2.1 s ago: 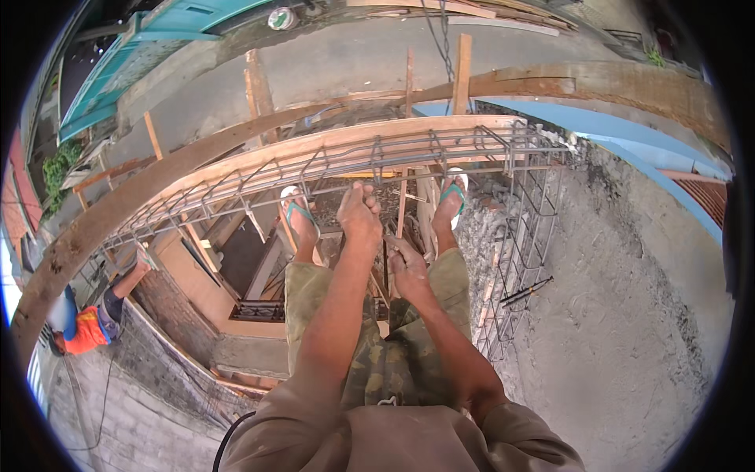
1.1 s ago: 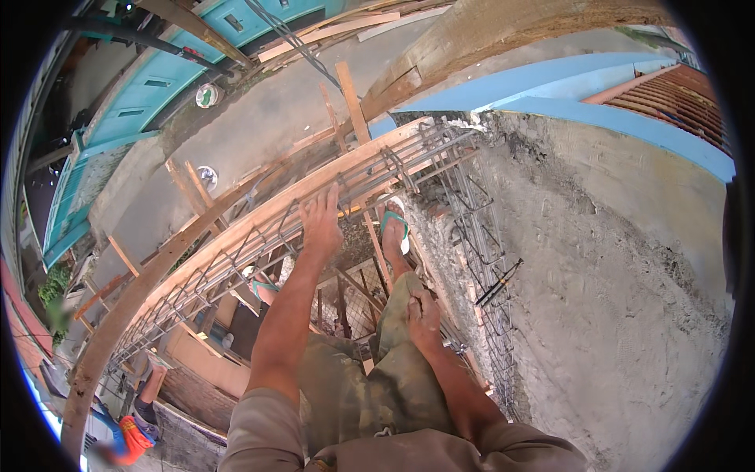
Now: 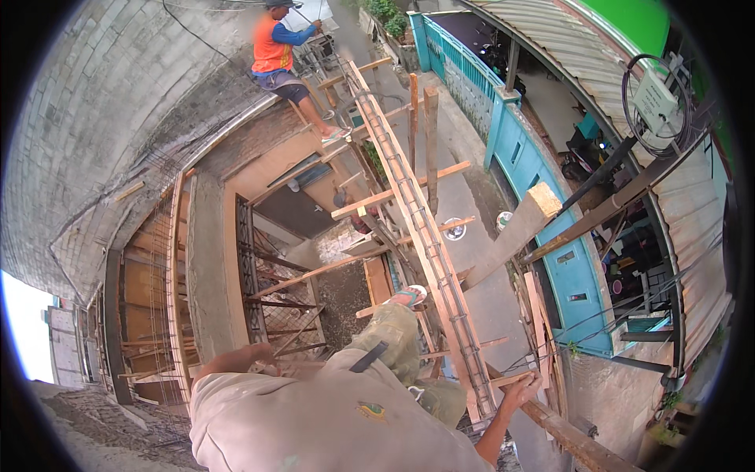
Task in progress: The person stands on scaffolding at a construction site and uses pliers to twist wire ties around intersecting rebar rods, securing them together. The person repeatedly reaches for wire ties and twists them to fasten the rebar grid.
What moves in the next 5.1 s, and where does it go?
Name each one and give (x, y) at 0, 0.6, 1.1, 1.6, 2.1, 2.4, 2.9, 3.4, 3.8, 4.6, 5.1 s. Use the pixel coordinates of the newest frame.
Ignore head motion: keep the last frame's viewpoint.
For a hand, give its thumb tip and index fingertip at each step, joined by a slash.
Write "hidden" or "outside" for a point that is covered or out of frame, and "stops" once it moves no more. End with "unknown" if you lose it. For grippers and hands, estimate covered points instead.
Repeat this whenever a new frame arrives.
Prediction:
bundle of short rebar rods: hidden hidden hidden hidden hidden hidden hidden hidden (244, 47) (244, 47) (288, 76)
thin black tie wire: hidden (617, 182) (565, 138) (566, 138) (567, 137) (566, 140) (571, 140) (566, 138) (571, 143) hidden hidden
left hand: (280, 364)/(273, 356) (354, 302)/(349, 291) (332, 304)/(325, 301) (348, 294)/(342, 292) (332, 277)/(324, 276) (325, 258)/(318, 257) (314, 215)/(302, 207) (308, 159)/(292, 147) (304, 138)/(292, 135) (268, 114)/(252, 130) (322, 132)/(327, 134)
right hand: (535, 376)/(535, 373) (617, 213)/(611, 208) (571, 172)/(569, 174) (570, 170)/(571, 170) (572, 172)/(575, 170) (571, 171)/(573, 170) (573, 173)/(574, 173) (574, 179)/(574, 180) (576, 185)/(578, 186) (581, 195)/(587, 200) (582, 217)/(592, 202)

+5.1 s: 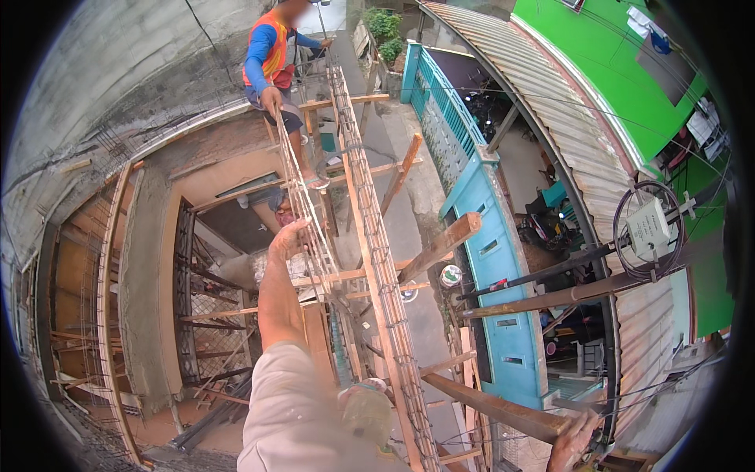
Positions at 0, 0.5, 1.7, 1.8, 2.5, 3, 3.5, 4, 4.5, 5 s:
bundle of short rebar rods: (301, 195) (357, 187) outside outside outside outside outside outside outside outside
left hand: (305, 221)/(309, 221) (367, 198)/(371, 206) outside outside outside outside outside outside outside outside

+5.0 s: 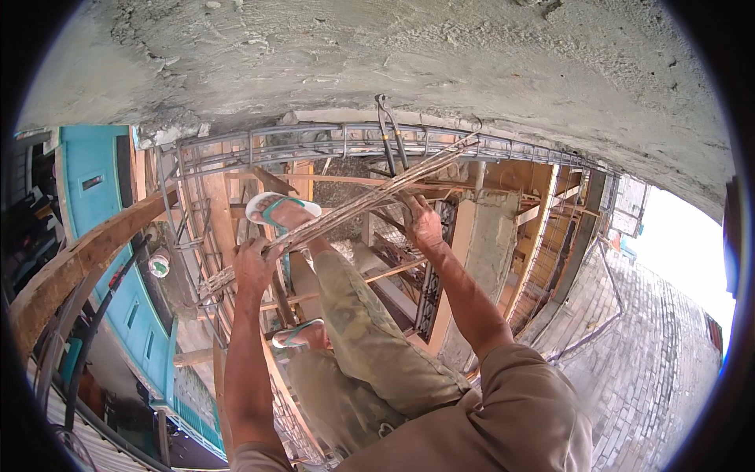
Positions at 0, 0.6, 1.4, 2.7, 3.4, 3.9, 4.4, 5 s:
bundle of short rebar rods: (348, 210) (348, 213) (313, 239) (333, 235) (354, 243) (452, 248) (487, 186) (476, 180)
left hand: (280, 249)/(268, 246) (282, 255)/(266, 243) (264, 259)/(261, 253) (266, 278)/(266, 264) (269, 304)/(273, 285) (330, 310)/(336, 285) (440, 203)/(437, 190) (292, 240)/(297, 232)
right hand: (404, 206)/(404, 191) (416, 188)/(411, 173) (392, 222)/(384, 206) (338, 212)/(307, 208) (340, 234)/(330, 240) (435, 243)/(418, 244) (505, 171)/(494, 170) (502, 156)/(498, 160)

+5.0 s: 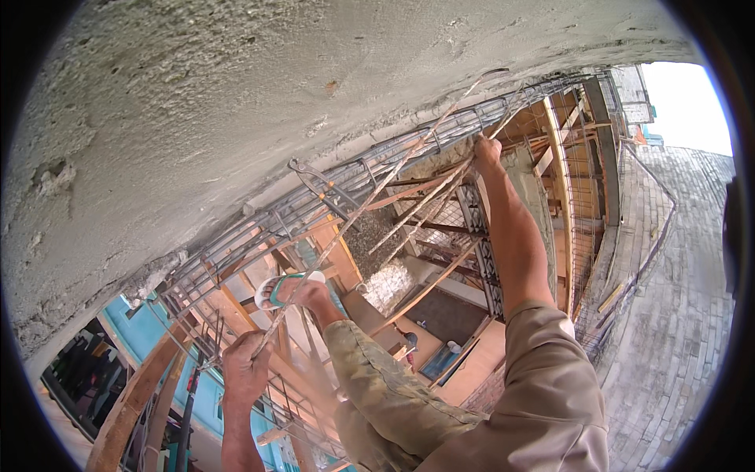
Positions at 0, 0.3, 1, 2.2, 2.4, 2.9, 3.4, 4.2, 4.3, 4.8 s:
bundle of short rebar rods: (454, 177) (446, 160) (429, 164) (417, 173) stops
single rusty rebar rod: (360, 212) (353, 234) (353, 267) (388, 452) outside outside outside outside outside outside
left hand: (267, 348)/(269, 339) (267, 392)/(266, 385) (284, 400)/(285, 395) outside outside outside outside outside outside unknown
right hand: (474, 132)/(473, 139) (451, 130)/(465, 134) (459, 132)/(454, 135) (409, 344)/(411, 344) (345, 413)/(356, 409) (224, 467)/(226, 462) (216, 405)/(217, 403) (186, 364)/(186, 347) (187, 367)/(186, 355) (179, 345)/(185, 339)

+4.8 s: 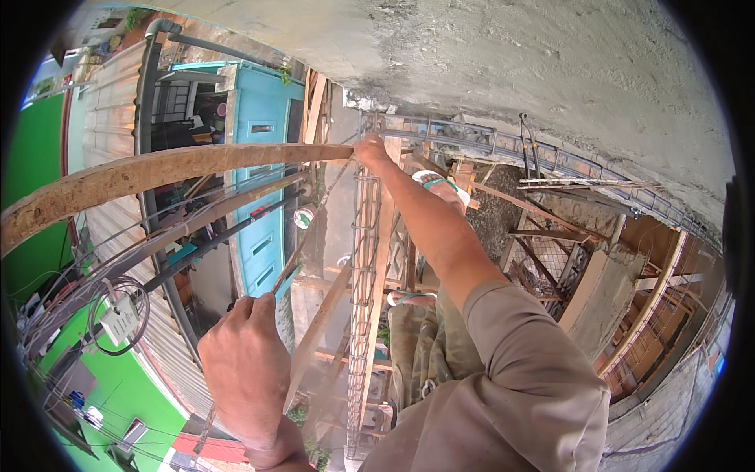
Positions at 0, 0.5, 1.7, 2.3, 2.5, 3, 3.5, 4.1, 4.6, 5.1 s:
single rusty rebar rod: (295, 254) hidden (334, 58) (349, 87) (352, 89) (390, 78) (379, 75) (384, 74) (391, 79) (465, 33)
thin black tie wire: hidden hidden (311, 31) (333, 28) (331, 31) (329, 60) (306, 62) (301, 81) (341, 94) (385, 111)
left hand: (266, 322)/(267, 314) (322, 162)/(321, 167) (411, 316)/(406, 306) (407, 262)/(399, 249) (409, 242)/(402, 227) (395, 145)/(374, 138) (389, 134)/(371, 129) (407, 142)/(395, 134) (400, 137)/(389, 131) (394, 134)/(387, 132)
right hand: (354, 154)/(359, 155) (378, 150)/(368, 148) (326, 89)/(336, 81) (338, 90)/(353, 80) (337, 97)/(355, 86) (339, 111)/(356, 103) (326, 98)/(349, 89) (326, 99)/(339, 88) (342, 95)/(356, 84) (401, 139)/(405, 122)

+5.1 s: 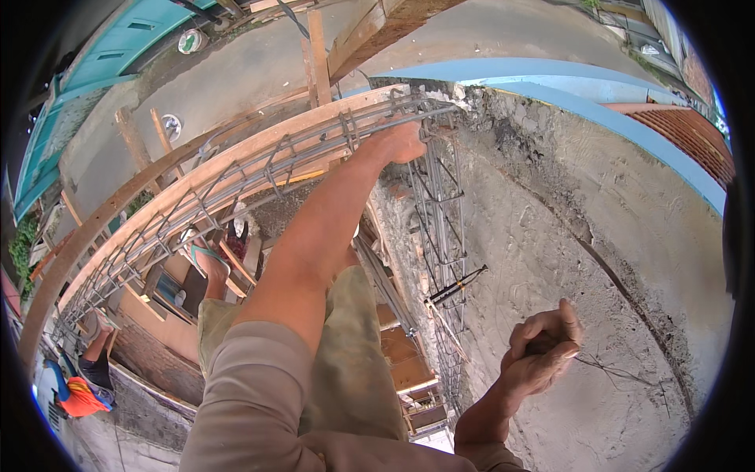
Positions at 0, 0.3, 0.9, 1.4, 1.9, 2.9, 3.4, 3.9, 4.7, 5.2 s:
single rusty rebar rod: (584, 244) (567, 243) outside outside (323, 13) outside outside (341, 8) (396, 21) (466, 45)
left hand: (421, 148)/(411, 131) (417, 146)/(408, 138) (406, 132)/(400, 116) (391, 125)/(387, 117) (392, 134)/(383, 105) (402, 137)/(395, 121) (394, 129)/(393, 120) (396, 131)/(397, 119) (404, 133)/(410, 113) (412, 118)/(408, 117)
right hand: (578, 354)/(562, 299) (361, 325)/(333, 337) (358, 180)/(362, 178) (397, 161)/(385, 163) (384, 164)/(392, 156) (383, 119)/(385, 113) (392, 118)/(396, 113) (395, 122)/(395, 118) (384, 131)/(406, 120) (392, 124)/(403, 118)

